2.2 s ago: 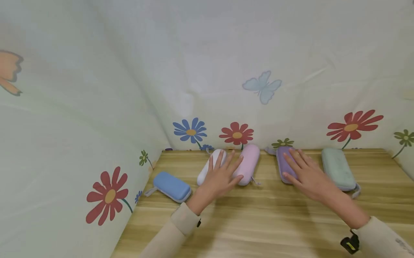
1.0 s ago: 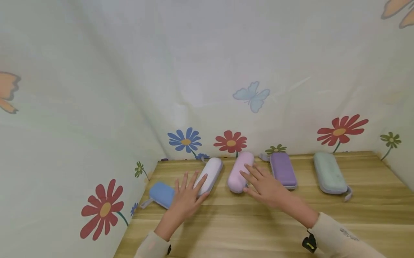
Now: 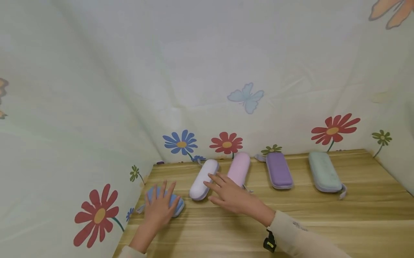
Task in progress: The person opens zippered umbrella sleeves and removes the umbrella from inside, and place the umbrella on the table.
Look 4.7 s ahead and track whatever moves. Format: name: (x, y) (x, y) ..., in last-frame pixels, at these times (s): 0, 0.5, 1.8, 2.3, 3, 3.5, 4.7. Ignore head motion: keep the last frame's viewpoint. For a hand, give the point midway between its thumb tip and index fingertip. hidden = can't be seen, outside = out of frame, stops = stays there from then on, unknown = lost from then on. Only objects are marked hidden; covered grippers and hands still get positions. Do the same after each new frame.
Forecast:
blue zippered umbrella case: (166, 202) (166, 201) (165, 199) (166, 195) (164, 195) (164, 199) (176, 207)
left hand: (175, 186) (161, 188) (167, 190) (166, 196) (162, 198) (165, 196) (166, 202)
right hand: (203, 188) (193, 191) (181, 186) (180, 186) (187, 186) (192, 185) (189, 197)

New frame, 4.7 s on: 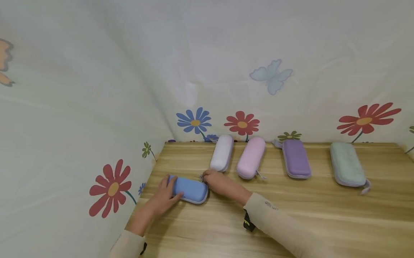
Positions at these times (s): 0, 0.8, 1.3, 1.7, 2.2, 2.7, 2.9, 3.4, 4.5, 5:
blue zippered umbrella case: (187, 189) (240, 201) (262, 193) (263, 191) (264, 189) (264, 183) (264, 182) (266, 191) stops
left hand: (177, 182) (230, 194) (258, 190) unknown
right hand: (200, 179) (251, 188) (274, 180) (283, 182) (286, 192) (284, 188) (283, 189) (284, 182) (283, 181) (278, 183)

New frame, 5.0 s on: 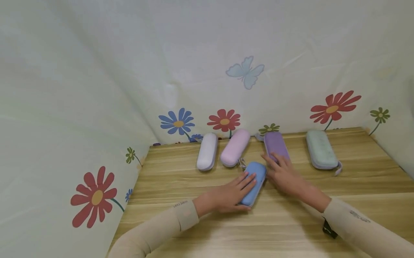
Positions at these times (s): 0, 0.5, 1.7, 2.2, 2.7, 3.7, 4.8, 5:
blue zippered umbrella case: (252, 184) (254, 187) (260, 184) (261, 184) (260, 182) (258, 178) (252, 182) (252, 182)
left hand: (249, 192) (256, 195) (257, 184) (261, 181) (262, 178) (262, 171) (243, 189) (243, 187)
right hand: (261, 174) (261, 181) (265, 177) (266, 176) (273, 177) (279, 179) (269, 169) (269, 169)

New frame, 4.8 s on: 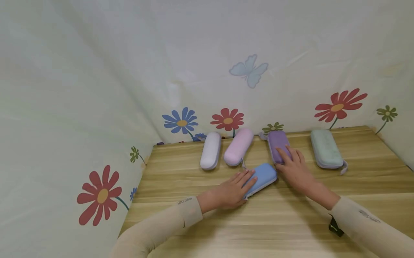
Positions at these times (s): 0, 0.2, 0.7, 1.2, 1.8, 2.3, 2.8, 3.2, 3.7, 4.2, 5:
blue zippered umbrella case: (256, 181) (256, 181) (258, 177) (259, 174) (260, 175) (260, 186) (259, 184) (262, 184) (255, 187) (249, 191) (249, 189)
left hand: (247, 188) (247, 187) (250, 182) (252, 178) (251, 178) (247, 186) (273, 189) (272, 192) (249, 201) (242, 205) (242, 197)
right hand: (273, 168) (273, 169) (271, 176) (257, 183) (271, 167) (275, 162) (269, 160) (269, 161) (263, 166) (250, 173) (250, 171)

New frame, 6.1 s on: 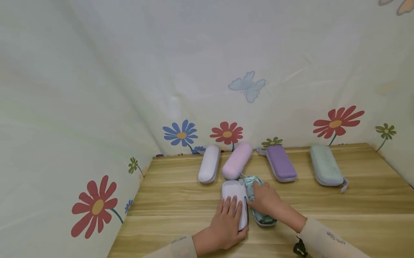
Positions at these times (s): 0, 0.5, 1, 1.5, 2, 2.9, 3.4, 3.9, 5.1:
blue zippered umbrella case: (247, 203) (247, 204) (248, 202) (247, 202) (244, 203) (245, 202) (248, 200) (243, 200) (211, 207)
folded teal umbrella: (260, 200) (261, 201) (264, 195) (278, 186) (285, 198) (283, 202) (284, 202) (281, 204) (244, 219)
left hand: (240, 212) (240, 212) (240, 212) (239, 211) (236, 212) (266, 192) (272, 187) (268, 196) (231, 204)
right hand: (248, 192) (248, 190) (252, 186) (264, 175) (270, 188) (294, 157) (294, 156) (283, 159) (274, 160)

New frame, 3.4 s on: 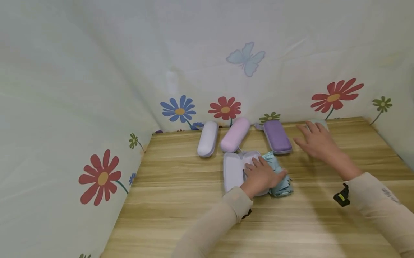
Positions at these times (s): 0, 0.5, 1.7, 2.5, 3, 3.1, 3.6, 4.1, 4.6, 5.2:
blue zippered umbrella case: (244, 174) (240, 174) (209, 180) (175, 183) (157, 164) (157, 160) (160, 145) stops
folded teal umbrella: (278, 175) (275, 177) (240, 190) (206, 190) (183, 166) (182, 161) (183, 147) stops
left hand: (267, 162) (263, 170) (229, 178) (199, 181) (179, 160) (179, 156) (180, 142) stops
right hand: (290, 132) (279, 135) (271, 137) (269, 134) (274, 134) stops

